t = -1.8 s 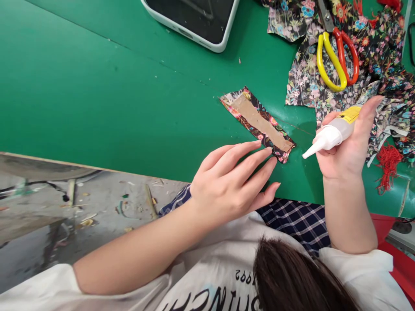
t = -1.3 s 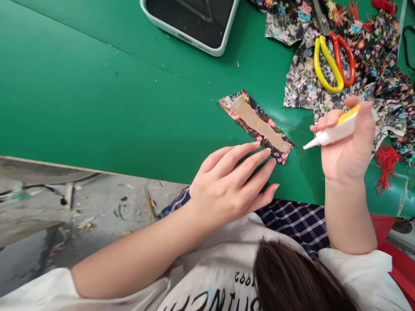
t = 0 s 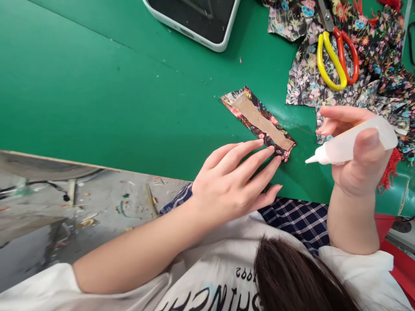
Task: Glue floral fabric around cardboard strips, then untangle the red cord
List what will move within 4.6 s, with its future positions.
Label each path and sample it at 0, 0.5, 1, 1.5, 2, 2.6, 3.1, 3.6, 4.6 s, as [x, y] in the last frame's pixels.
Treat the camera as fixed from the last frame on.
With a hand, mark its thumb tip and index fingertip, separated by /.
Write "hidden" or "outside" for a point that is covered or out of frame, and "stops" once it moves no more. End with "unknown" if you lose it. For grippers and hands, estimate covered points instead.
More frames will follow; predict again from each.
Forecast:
small clear glue bottle with yellow label: [355, 143] [327, 142] [323, 142] [321, 141] [323, 139] [328, 135] [332, 131] [337, 129] [351, 137]
right hand: [371, 122]/[326, 114] [329, 128]/[309, 137] [329, 130]/[305, 139] [322, 130]/[305, 141] [323, 128]/[307, 136] [332, 124]/[314, 131] [333, 119]/[319, 127] [344, 116]/[327, 121] [381, 132]/[336, 129]

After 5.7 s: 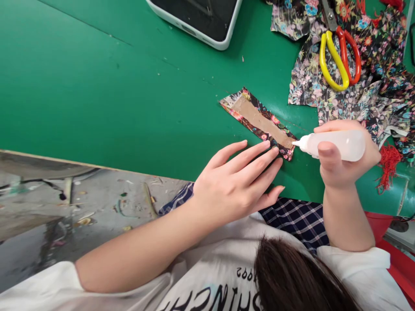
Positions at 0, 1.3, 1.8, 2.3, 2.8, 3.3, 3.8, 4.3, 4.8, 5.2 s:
small clear glue bottle with yellow label: [335, 145] [337, 142] [337, 153] [325, 156] [322, 157] [324, 158] [328, 159] [333, 148] [331, 152] [329, 148]
right hand: [317, 142]/[314, 137] [318, 134]/[319, 134] [322, 151]/[315, 146] [297, 158]/[305, 150] [296, 159]/[303, 150] [299, 159]/[306, 150] [305, 166]/[306, 151] [308, 143]/[311, 139] [311, 153]/[310, 143] [303, 146]/[310, 140]

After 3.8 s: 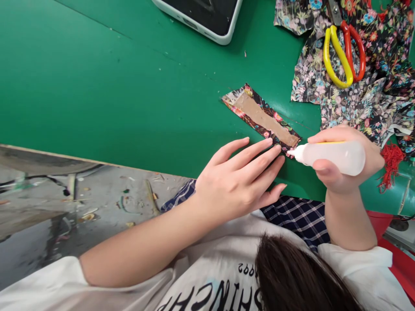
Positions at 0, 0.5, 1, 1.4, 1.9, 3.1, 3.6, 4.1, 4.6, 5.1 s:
small clear glue bottle with yellow label: [332, 156] [337, 146] [336, 149] [333, 145] [335, 143] [343, 134] [326, 152] [352, 147] outside outside
long cardboard strip with floral fabric: [261, 117] [261, 118] [261, 117] [260, 118] [261, 118] [261, 118] [262, 118] [263, 118] [281, 134] [280, 120]
left hand: [284, 185]/[284, 166] [284, 183]/[287, 162] [284, 183]/[285, 163] [283, 183]/[286, 162] [283, 183]/[290, 161] [285, 182]/[289, 161] [284, 184]/[286, 166] [282, 182]/[287, 164] [273, 136]/[279, 115] [271, 125]/[271, 103]
right hand: [310, 163]/[310, 148] [312, 140]/[314, 137] [315, 150]/[313, 140] [307, 143]/[313, 137] [306, 137]/[315, 133] [322, 124]/[324, 128] [298, 157]/[304, 146] [343, 141]/[330, 136] outside outside

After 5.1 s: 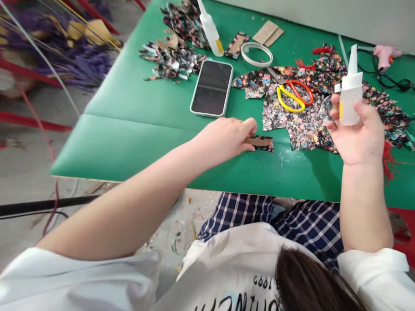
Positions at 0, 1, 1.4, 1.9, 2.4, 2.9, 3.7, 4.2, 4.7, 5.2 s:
small clear glue bottle with yellow label: [350, 93] [290, 119] [272, 127] stops
long cardboard strip with floral fabric: [259, 143] [267, 146] [268, 153] [271, 156] [266, 157] [260, 159] [254, 165] [261, 166] stops
left hand: [254, 148]/[251, 135] [286, 144]/[278, 139] [283, 157]/[273, 158] [283, 161]/[274, 163] [281, 164]/[275, 162] [277, 165]/[270, 161] [274, 169]/[263, 164] [275, 173]/[260, 170] [276, 169]/[262, 169] [274, 168]/[263, 168]
right hand: [357, 98]/[348, 94] [271, 140]/[270, 109] [307, 139]/[301, 115] [293, 162]/[283, 124] [293, 163]/[281, 123] [298, 164]/[276, 123] [299, 158]/[277, 133] [300, 143]/[286, 143] [291, 152]/[286, 158] [286, 153]/[283, 151]

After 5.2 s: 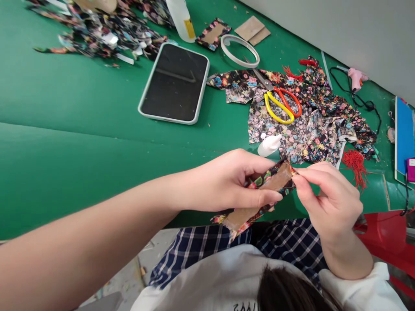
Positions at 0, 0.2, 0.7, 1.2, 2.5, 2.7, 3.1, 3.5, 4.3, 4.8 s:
small clear glue bottle with yellow label: [268, 146] [268, 146] [268, 146] [268, 146] [268, 146] [268, 146] [268, 146] [268, 146] [292, 151] [260, 162]
long cardboard strip with floral fabric: [259, 198] [259, 198] [260, 196] [263, 198] [262, 196] [262, 196] [263, 195] [216, 195] [211, 171] [211, 173]
left hand: [277, 201]/[263, 201] [278, 200]/[264, 200] [281, 200]/[264, 200] [279, 204]/[259, 205] [278, 199]/[262, 201] [279, 197]/[264, 199] [283, 198]/[267, 197] [232, 189]/[216, 196] [236, 204]/[243, 185] [235, 206]/[243, 188]
right hand: [290, 181]/[290, 181] [286, 184]/[289, 182] [288, 209]/[287, 172] [298, 187]/[284, 177] [294, 177]/[285, 166] [294, 178]/[287, 162] [299, 179]/[293, 157] [283, 163]/[291, 130] [291, 171]/[289, 135] [241, 165]/[251, 159]

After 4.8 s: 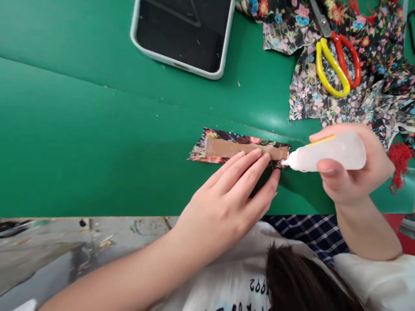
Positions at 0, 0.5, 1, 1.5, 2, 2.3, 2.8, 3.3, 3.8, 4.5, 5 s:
small clear glue bottle with yellow label: [329, 153] [319, 167] [318, 169] [316, 166] [317, 165] [315, 170] [315, 165] [316, 160] [312, 172] [319, 154] [349, 150]
right hand: [319, 160]/[305, 143] [308, 185]/[297, 160] [304, 187]/[305, 157] [306, 177]/[310, 152] [313, 176]/[312, 151] [305, 191]/[312, 157] [309, 180]/[312, 152] [307, 170]/[314, 144] [305, 189]/[309, 158] [313, 162]/[319, 136] [409, 147]/[356, 132]

